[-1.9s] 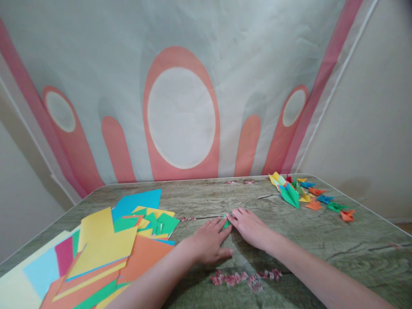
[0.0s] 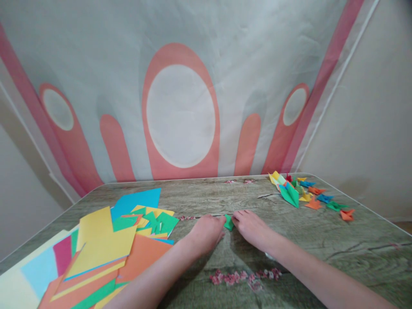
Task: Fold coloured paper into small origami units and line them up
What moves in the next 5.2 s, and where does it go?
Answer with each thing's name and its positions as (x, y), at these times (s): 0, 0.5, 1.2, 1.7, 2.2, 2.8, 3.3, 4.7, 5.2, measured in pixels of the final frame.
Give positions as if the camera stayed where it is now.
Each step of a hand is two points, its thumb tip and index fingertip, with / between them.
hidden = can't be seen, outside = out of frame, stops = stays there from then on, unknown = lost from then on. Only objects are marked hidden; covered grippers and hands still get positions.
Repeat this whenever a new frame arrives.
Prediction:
left hand: (224, 233)/(224, 227) (227, 226)/(226, 226) (226, 224)/(226, 225) (225, 221)/(225, 224) (223, 217)/(220, 219) (222, 217)/(219, 218) (224, 221)/(229, 217) (226, 228)/(229, 220) (225, 227)/(229, 224)
right hand: (235, 223)/(235, 225) (235, 223)/(236, 224) (236, 223)/(232, 223) (233, 221)/(232, 223) (230, 216)/(235, 221) (230, 217)/(236, 220) (230, 217)/(235, 218) (233, 217)/(236, 215) (233, 217)/(237, 215)

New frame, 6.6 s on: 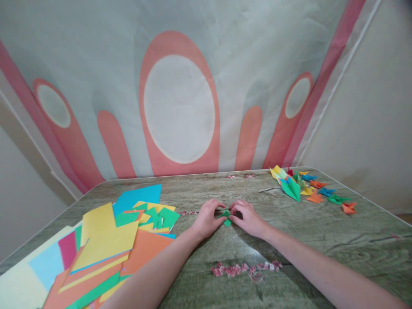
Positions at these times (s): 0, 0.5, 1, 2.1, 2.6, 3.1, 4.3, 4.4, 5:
small folded green paper: (227, 218) (225, 211) (227, 212) (227, 214) (226, 213) (230, 208) (227, 213) stops
left hand: (226, 219)/(226, 209) (227, 215)/(226, 206) (228, 211)/(227, 212) (228, 210)/(226, 212) (226, 206)/(224, 211) (226, 206)/(227, 210) (224, 219)/(225, 220) (225, 219)/(225, 220) (224, 213)/(222, 216)

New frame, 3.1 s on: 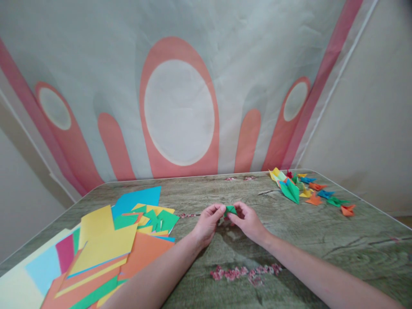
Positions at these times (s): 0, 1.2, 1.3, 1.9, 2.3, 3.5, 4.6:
left hand: (225, 208)/(226, 212) (224, 221)/(224, 222) (225, 221)/(225, 223) (223, 215)/(222, 218) (222, 214)/(220, 217) (223, 214)/(221, 214) (226, 213)/(226, 213)
right hand: (228, 215)/(232, 213) (232, 219)/(232, 221) (232, 219)/(232, 222) (232, 215)/(237, 220) (232, 215)/(236, 218) (228, 215)/(231, 212) (229, 213)/(233, 217)

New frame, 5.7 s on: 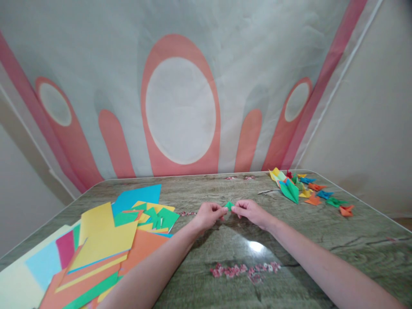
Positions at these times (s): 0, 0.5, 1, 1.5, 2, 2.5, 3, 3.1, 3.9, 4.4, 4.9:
small folded green paper: (229, 206) (228, 205) (228, 206) (227, 212) (227, 211) (228, 210) (227, 212) (227, 212) (228, 216) stops
left hand: (229, 209)/(224, 218) (227, 206)/(225, 215) (228, 212)/(227, 201) (227, 218)/(230, 207) (228, 218)/(230, 208) (229, 219)/(230, 210) (230, 220)/(228, 213) (230, 221)/(228, 213) (226, 217)/(229, 213) (226, 218)/(227, 214) (226, 218)/(232, 213)
right hand: (232, 208)/(239, 216) (234, 206)/(236, 215) (234, 206)/(238, 215) (230, 213)/(235, 219) (229, 215)/(228, 212) (229, 215)/(229, 215) (229, 216)/(230, 217) (229, 216)/(230, 217) (233, 216)/(230, 215) (232, 217)/(228, 216) (234, 216)/(231, 218)

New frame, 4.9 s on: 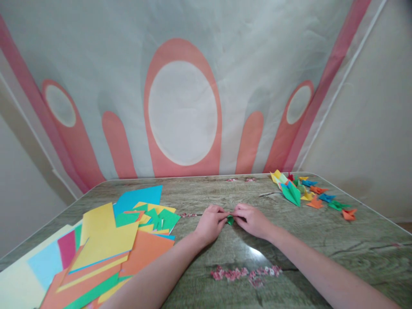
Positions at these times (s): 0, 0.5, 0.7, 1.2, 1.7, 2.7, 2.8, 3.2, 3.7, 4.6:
left hand: (227, 220)/(233, 215) (227, 222)/(233, 221) (225, 224)/(232, 221) (222, 227)/(232, 221) (223, 229)/(232, 221) (226, 227)/(226, 228) (227, 225)/(228, 225) (228, 222)/(227, 221) (227, 217)/(223, 219) (226, 218)/(222, 216)
right hand: (236, 218)/(232, 220) (238, 220)/(233, 221) (238, 221)/(232, 221) (236, 224)/(233, 224) (241, 227)/(231, 227) (234, 226)/(233, 230) (234, 224)/(231, 227) (233, 221)/(233, 223) (233, 217)/(235, 221) (232, 218)/(233, 215)

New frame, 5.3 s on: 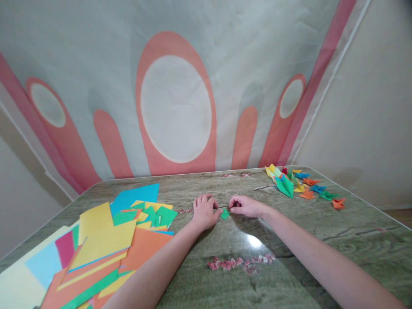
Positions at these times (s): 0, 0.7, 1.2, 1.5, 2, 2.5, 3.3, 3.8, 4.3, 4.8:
left hand: (221, 211)/(217, 208) (221, 212)/(215, 207) (217, 212)/(214, 207) (228, 223)/(230, 214) (228, 222)/(226, 210) (227, 221)/(225, 213) (222, 216)/(223, 216) (221, 215)/(221, 206) (218, 216)/(219, 215) (223, 210)/(221, 211)
right hand: (231, 211)/(230, 210) (227, 211)/(231, 209) (228, 212)/(231, 209) (229, 211)/(232, 210) (229, 215)/(229, 215) (231, 217)/(230, 218) (226, 211)/(229, 210) (226, 212)/(229, 210) (223, 213)/(223, 215) (222, 214)/(224, 209)

